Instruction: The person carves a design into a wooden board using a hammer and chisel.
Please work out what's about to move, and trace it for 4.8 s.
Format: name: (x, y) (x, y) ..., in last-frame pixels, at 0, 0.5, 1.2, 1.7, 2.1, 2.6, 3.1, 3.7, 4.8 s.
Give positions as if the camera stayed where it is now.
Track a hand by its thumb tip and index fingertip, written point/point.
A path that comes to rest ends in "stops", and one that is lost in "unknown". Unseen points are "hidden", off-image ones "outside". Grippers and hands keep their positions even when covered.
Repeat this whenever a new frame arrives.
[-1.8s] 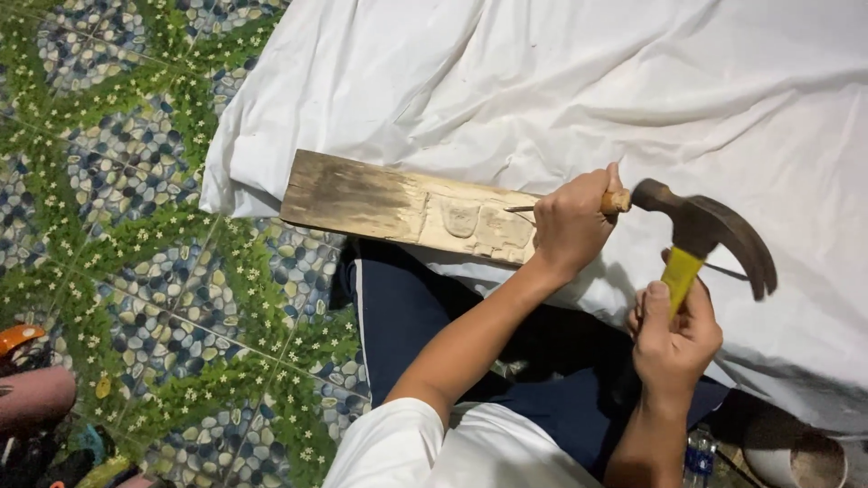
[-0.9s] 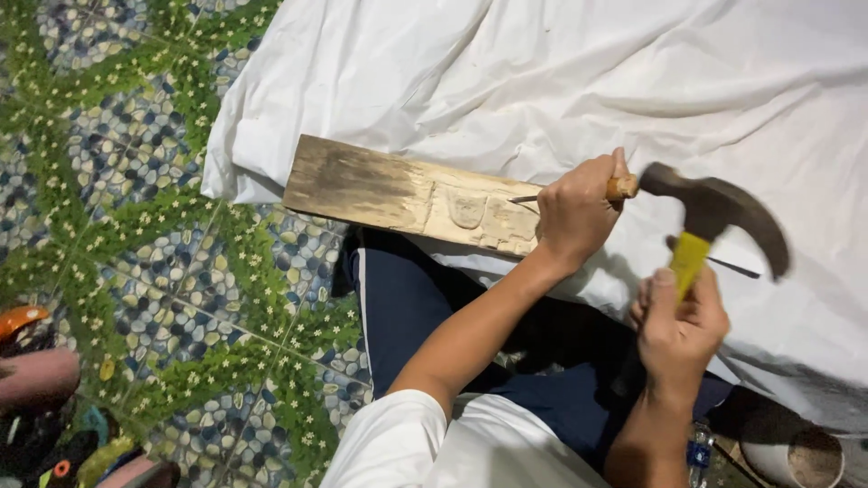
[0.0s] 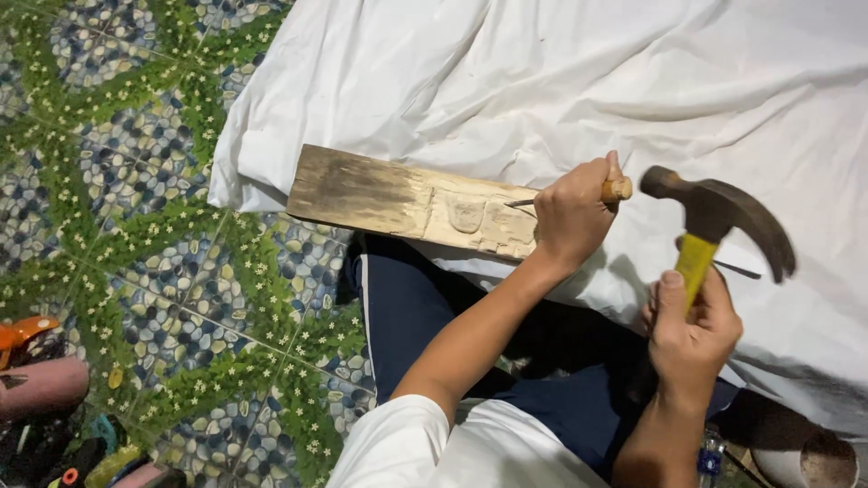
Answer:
claw hammer with yellow and black handle: (697, 251) (689, 246) (682, 246) (689, 247) (677, 240) (678, 237) (677, 234) stops
chisel with wooden handle: (570, 197) (566, 195) (564, 195) (562, 193) (557, 192) stops
left hand: (614, 159)/(599, 193) (613, 159)/(598, 191) (610, 157)/(598, 187) (599, 154)/(588, 189) (597, 154)/(587, 184) (599, 151)/(587, 185) (614, 165)/(588, 187) (600, 160)/(581, 183) (604, 159)/(580, 189)
right hand: (674, 272)/(678, 246) (665, 268)/(664, 255) (661, 267)/(663, 246) (662, 268)/(666, 242) (656, 264)/(653, 269) (657, 259)/(662, 234) (652, 257)/(657, 231) (654, 256)/(659, 228) (654, 253)/(652, 270)

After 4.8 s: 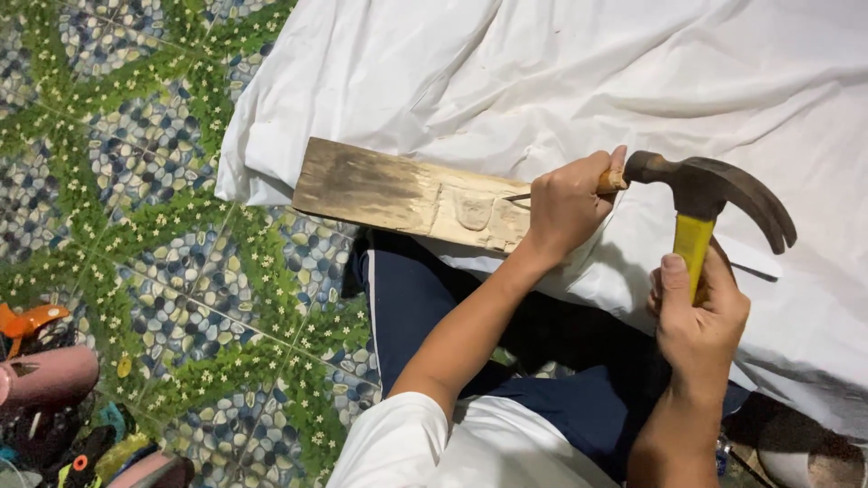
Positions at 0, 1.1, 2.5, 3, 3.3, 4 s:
left hand: (622, 157)/(595, 187) (616, 157)/(591, 184) (603, 142)/(587, 176) stops

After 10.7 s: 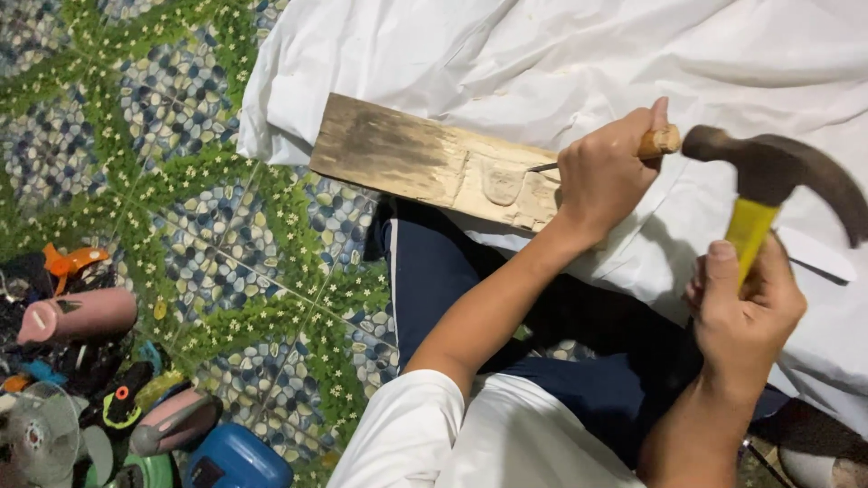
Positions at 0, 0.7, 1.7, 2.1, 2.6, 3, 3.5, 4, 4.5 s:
claw hammer with yellow and black handle: (753, 220) (763, 217) (757, 219) (771, 225) (769, 232) (753, 235) (763, 231) (767, 224) (753, 211)
left hand: (667, 115)/(645, 153) (664, 116)/(639, 153) (666, 119)/(646, 153) (668, 124)/(645, 160) (668, 130)/(647, 168) (663, 131)/(652, 171) (663, 123)/(640, 162) (658, 120)/(631, 164) (654, 111)/(632, 153)
right hand: (722, 240)/(719, 258) (731, 241)/(729, 268) (725, 240)/(727, 228) (741, 242)/(746, 220) (737, 250)/(741, 234) (723, 253)/(722, 249) (731, 247)/(740, 225) (733, 241)/(741, 221) (725, 232)/(725, 243)

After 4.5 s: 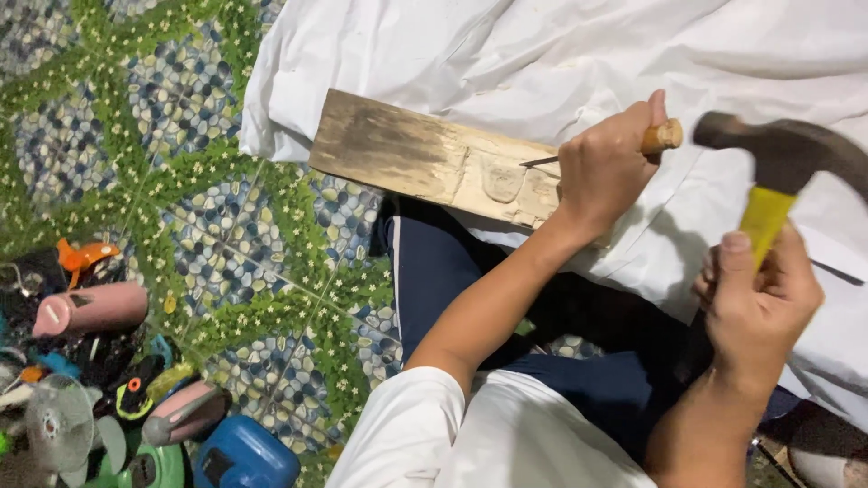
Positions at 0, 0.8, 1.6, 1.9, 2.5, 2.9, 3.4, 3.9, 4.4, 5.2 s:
claw hammer with yellow and black handle: (768, 209) (755, 180) (749, 168) (751, 164) (757, 174) (745, 179) (737, 178) (737, 177) (735, 182) (732, 192)
chisel with wooden handle: (601, 149) (591, 138) (587, 140) (584, 138) (589, 140) (583, 140) stops
left hand: (664, 104)/(640, 148) (649, 87)/(629, 125) (642, 86)/(621, 127) (635, 85)/(618, 125) (641, 90)/(626, 126) (638, 91)/(619, 129) (635, 90)/(620, 123) (632, 91)/(614, 130) (629, 95)/(617, 128) (632, 99)/(620, 124)
right hand: (737, 230)/(737, 242) (724, 204)/(726, 238) (720, 193)/(718, 228) (721, 192)/(724, 228) (729, 199)/(726, 218) (717, 207)/(717, 239) (708, 201)/(707, 230) (708, 204)/(710, 236) (705, 207)/(704, 237) (704, 216)/(706, 247)

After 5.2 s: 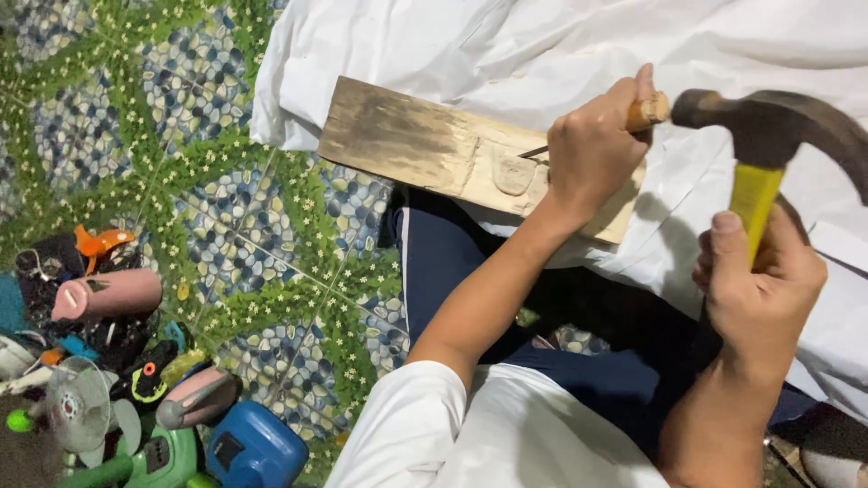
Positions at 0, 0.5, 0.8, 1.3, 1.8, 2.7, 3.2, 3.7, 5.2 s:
claw hammer with yellow and black handle: (757, 187) (764, 187) (756, 185) (756, 188) (756, 196) (749, 202) (746, 202) (745, 208) (746, 217)
chisel with wooden handle: (594, 131) (597, 134) (593, 132) (595, 134) (593, 141) (591, 139) (592, 139) (591, 144) (586, 149)
left hand: (653, 88)/(640, 115) (657, 83)/(638, 127) (648, 83)/(630, 120) (655, 86)/(633, 125) (651, 98)/(635, 135) (642, 93)/(632, 128) (649, 96)/(637, 129) (641, 103)/(630, 143) (643, 121)/(635, 139)
right hand: (725, 213)/(726, 245) (731, 211)/(730, 244) (725, 211)/(724, 248) (723, 212)/(721, 242) (723, 220)/(724, 245) (717, 224)/(718, 251) (716, 223)/(716, 251) (714, 227)/(713, 251) (715, 236)/(721, 218)

